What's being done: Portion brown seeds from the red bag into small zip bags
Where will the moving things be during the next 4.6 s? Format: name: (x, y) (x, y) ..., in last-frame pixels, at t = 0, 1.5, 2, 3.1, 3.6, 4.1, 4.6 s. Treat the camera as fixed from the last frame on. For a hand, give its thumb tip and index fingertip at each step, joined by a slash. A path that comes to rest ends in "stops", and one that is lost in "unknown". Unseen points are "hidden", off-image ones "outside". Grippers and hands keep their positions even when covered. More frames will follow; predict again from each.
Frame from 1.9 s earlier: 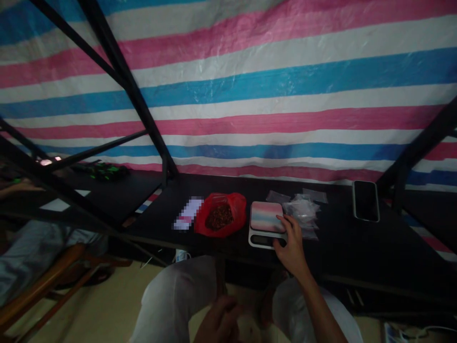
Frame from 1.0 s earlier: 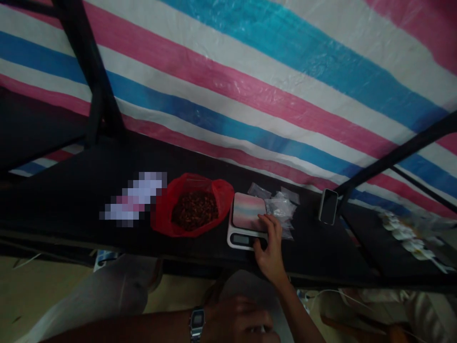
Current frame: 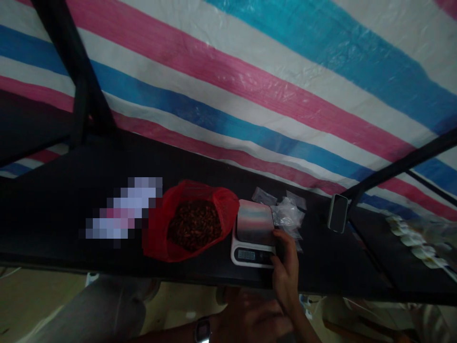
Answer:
red plastic bag of seeds: (191, 221) (191, 221) (191, 221) (192, 220) (174, 229) (199, 219) (192, 222)
small clear plastic scoop cup: hidden hidden hidden (179, 186) (183, 183) (214, 198) hidden
left hand: (285, 338)/(289, 326) outside/(265, 338) (210, 271)/(226, 260) (189, 233)/(189, 199) (179, 224)/(184, 201) (195, 223)/(202, 209) (187, 209)/(187, 210)
right hand: (273, 255)/(273, 233) (274, 254)/(277, 231) (272, 253)/(274, 230) (228, 217)/(213, 199) (179, 191)/(178, 176) (225, 191)/(223, 189) (213, 208)/(209, 207)

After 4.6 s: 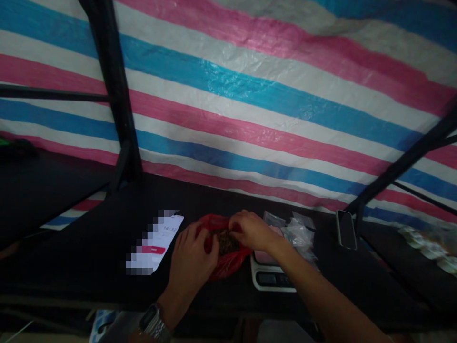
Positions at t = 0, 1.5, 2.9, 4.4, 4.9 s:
small clear plastic scoop cup: hidden hidden (233, 237) (242, 221) (231, 230)
small clear zip bag: (273, 220) (267, 214) (197, 236) (215, 235) (220, 237)
left hand: (212, 237)/(211, 239) (225, 257)/(237, 251) (211, 225)/(210, 228) (224, 231)/(218, 221) (229, 239)/(222, 222)
right hand: (233, 234)/(229, 233) (269, 213)/(265, 217) (241, 242)/(224, 234) (239, 229)/(237, 216) (238, 235)/(223, 223)

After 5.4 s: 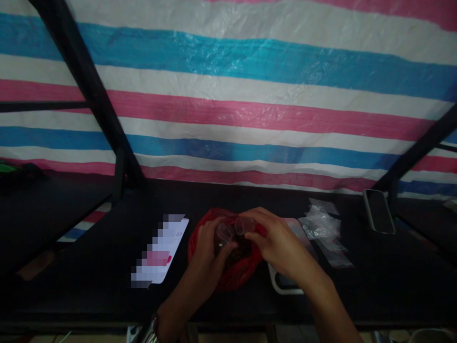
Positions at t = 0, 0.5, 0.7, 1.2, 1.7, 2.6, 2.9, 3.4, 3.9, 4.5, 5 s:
small clear plastic scoop cup: (245, 226) (247, 242) (243, 244) (233, 246) (244, 234) (239, 236) (234, 239) (232, 247) (239, 248) (236, 242) (240, 227)
small clear zip bag: (224, 237) (199, 264) (212, 275) (203, 264) (229, 245) (205, 279) (192, 273) (189, 277) (184, 286) (197, 274) (223, 250)
left hand: (229, 239)/(225, 220) (213, 252)/(204, 244) (224, 264)/(223, 257) (216, 253)/(212, 246) (234, 246)/(225, 228) (214, 263)/(201, 251) (204, 258)/(196, 250) (194, 257)/(191, 251) (197, 262)/(189, 260) (206, 259)/(196, 250) (231, 247)/(218, 230)
right hand: (249, 234)/(233, 225) (261, 242)/(242, 244) (256, 246)/(234, 244) (237, 255)/(218, 251) (249, 241)/(234, 227) (252, 238)/(235, 232) (244, 239)/(225, 233) (243, 248)/(225, 248) (249, 248)/(227, 242) (243, 248)/(221, 241) (247, 235)/(232, 222)

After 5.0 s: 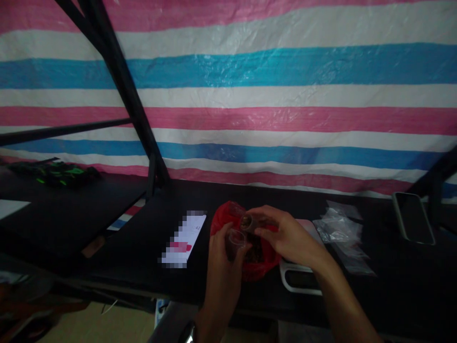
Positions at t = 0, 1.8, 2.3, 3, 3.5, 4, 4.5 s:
small clear plastic scoop cup: (251, 223) (248, 245) (247, 237) (253, 233) (257, 221) (253, 227) (249, 233)
small clear zip bag: (235, 243) (229, 268) (229, 255) (245, 246) (243, 242) (240, 236) (303, 240)
left hand: (242, 241)/(231, 225) (232, 257)/(232, 247) (233, 241)/(233, 236) (255, 243)/(242, 223) (250, 238)/(239, 219) (244, 236)/(222, 210) (272, 273)/(284, 262)
right hand: (257, 230)/(243, 218) (257, 248)/(236, 248) (255, 247)/(236, 241) (264, 237)/(246, 230) (264, 231)/(250, 215) (250, 235)/(243, 229) (309, 220)/(302, 223)

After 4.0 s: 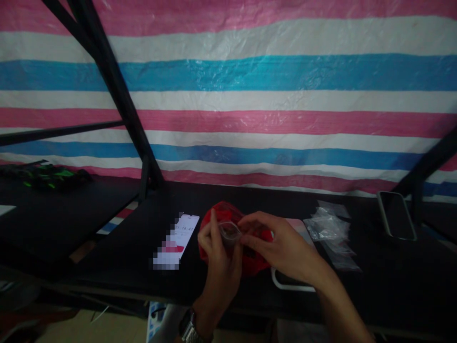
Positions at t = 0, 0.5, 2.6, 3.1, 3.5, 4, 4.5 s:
small clear zip bag: (229, 235) (292, 238) (294, 229) (273, 218) (268, 218) (270, 217) (266, 223)
left hand: (234, 236)/(212, 210) (261, 270)/(272, 260) unknown
right hand: (239, 235)/(233, 228) (298, 219)/(291, 222) (304, 211)/(301, 205) (281, 204)/(284, 197) (274, 206)/(276, 193) (268, 207)/(273, 193) (264, 211)/(270, 202)

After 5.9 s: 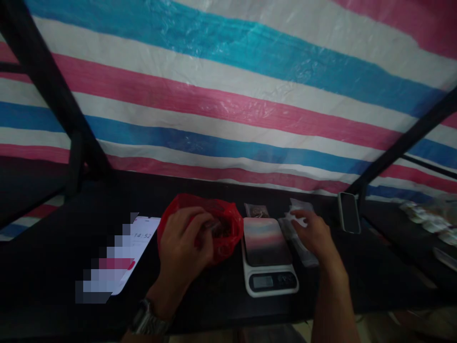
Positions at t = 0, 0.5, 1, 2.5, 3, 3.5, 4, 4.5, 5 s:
small clear plastic scoop cup: (214, 227) (214, 227) (214, 227) hidden (210, 227) (199, 231) (208, 217) (200, 222) (217, 220)
small clear zip bag: hidden (295, 221) (291, 225) (210, 245) (178, 236) (168, 232) (199, 228) (196, 232) (127, 245)
left hand: (201, 225)/(212, 221) (233, 247)/(249, 252) (230, 243)/(245, 249) (219, 237)/(216, 231) (193, 227)/(190, 225) (182, 220)/(183, 221) (203, 228)/(201, 217) (199, 231)/(201, 212) (146, 220)/(154, 221)
right hand: (289, 217)/(286, 212) (287, 223)/(284, 225) (281, 229)/(278, 231) (255, 218)/(252, 227) (208, 230)/(204, 225) (193, 226)/(192, 228) (209, 214)/(212, 210) (200, 230)/(194, 210) (210, 224)/(213, 212)

